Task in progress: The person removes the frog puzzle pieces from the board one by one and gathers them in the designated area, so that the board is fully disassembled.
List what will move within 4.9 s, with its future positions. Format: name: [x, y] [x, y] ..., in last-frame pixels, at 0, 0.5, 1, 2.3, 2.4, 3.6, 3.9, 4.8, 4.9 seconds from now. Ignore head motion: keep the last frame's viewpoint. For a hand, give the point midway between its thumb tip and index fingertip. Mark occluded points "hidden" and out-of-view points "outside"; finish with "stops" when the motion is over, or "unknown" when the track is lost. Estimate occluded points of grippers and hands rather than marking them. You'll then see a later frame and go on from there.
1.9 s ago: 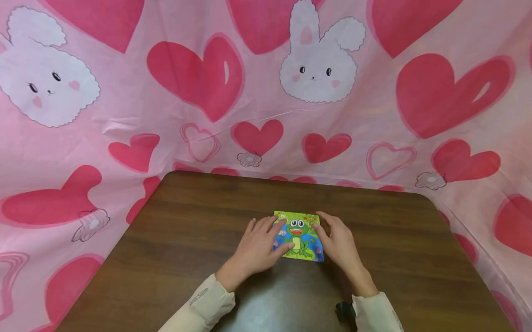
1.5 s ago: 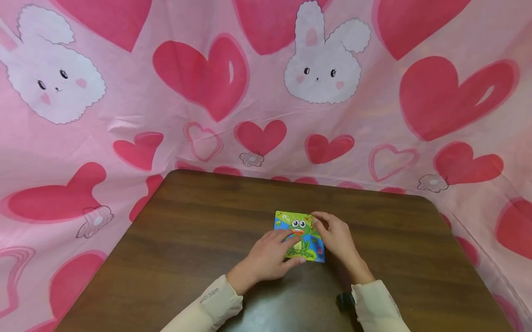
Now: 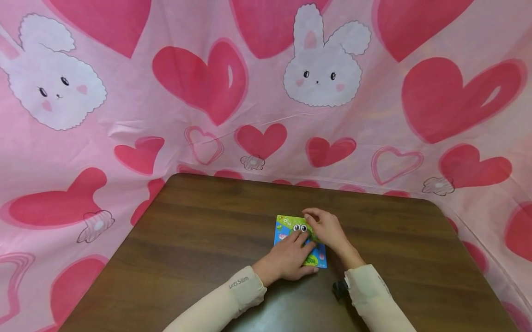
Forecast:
right hand: [305, 215] [302, 217] [300, 217] [290, 215] [290, 216] [285, 216] stops

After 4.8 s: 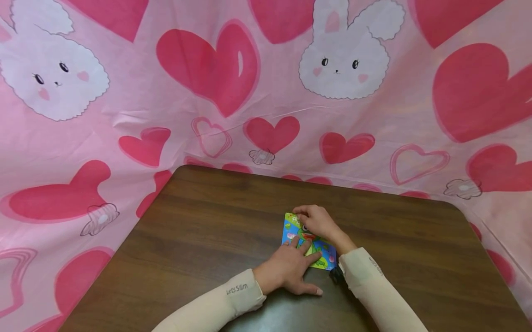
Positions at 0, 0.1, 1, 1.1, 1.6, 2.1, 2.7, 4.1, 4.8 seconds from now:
green and blue corner puzzle piece: [292, 220] [292, 220] [292, 220] [292, 220] [291, 220] [292, 221] [292, 220] [294, 219] [326, 221]
right hand: [295, 215] [295, 215] [293, 217] [293, 217] [294, 216] [295, 218] [294, 216] [296, 211] [329, 210]

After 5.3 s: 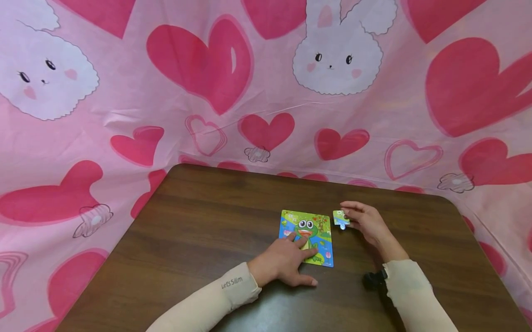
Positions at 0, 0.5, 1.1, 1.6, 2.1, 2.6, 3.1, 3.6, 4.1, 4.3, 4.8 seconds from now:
green and blue corner puzzle piece: [341, 219] [351, 221] [353, 225] stops
right hand: [344, 209] [356, 211] [358, 215] [358, 217] [362, 218] [366, 217] [364, 214] [350, 213] [335, 215] [328, 215] [323, 218]

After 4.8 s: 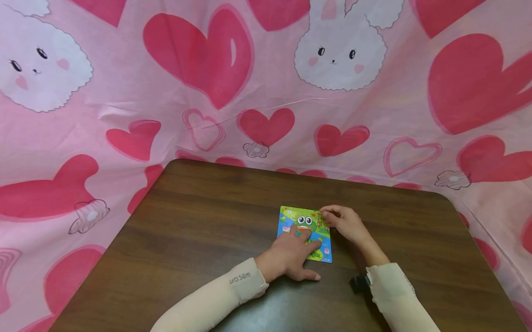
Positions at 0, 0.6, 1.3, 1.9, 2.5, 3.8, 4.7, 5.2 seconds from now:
right hand: [322, 214] [313, 213] [308, 212] [306, 212] [304, 213] stops

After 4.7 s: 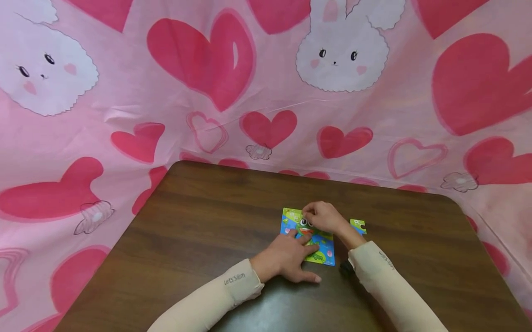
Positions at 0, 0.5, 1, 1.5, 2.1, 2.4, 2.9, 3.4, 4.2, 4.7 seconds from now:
frog eyes puzzle piece: [306, 220] [305, 220] [307, 220] [308, 220] [307, 220] [308, 220] [309, 219] [310, 215] [330, 213] [353, 216]
right hand: [304, 216] [305, 216] [306, 215] [307, 215] [308, 215] [308, 215] [308, 213] [311, 209] [331, 206] [354, 208]

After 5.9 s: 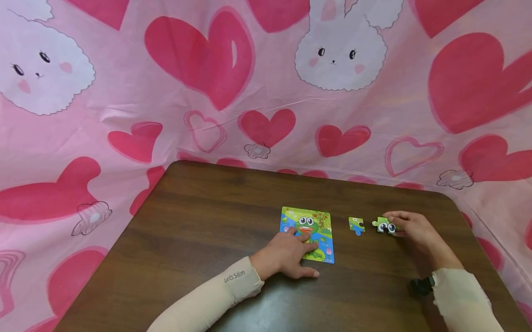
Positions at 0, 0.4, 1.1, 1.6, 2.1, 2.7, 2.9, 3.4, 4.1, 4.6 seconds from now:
right hand: [389, 218] [390, 221] [393, 220] [394, 216] [378, 207] [355, 205] [346, 205] [329, 205] [324, 206] [322, 207]

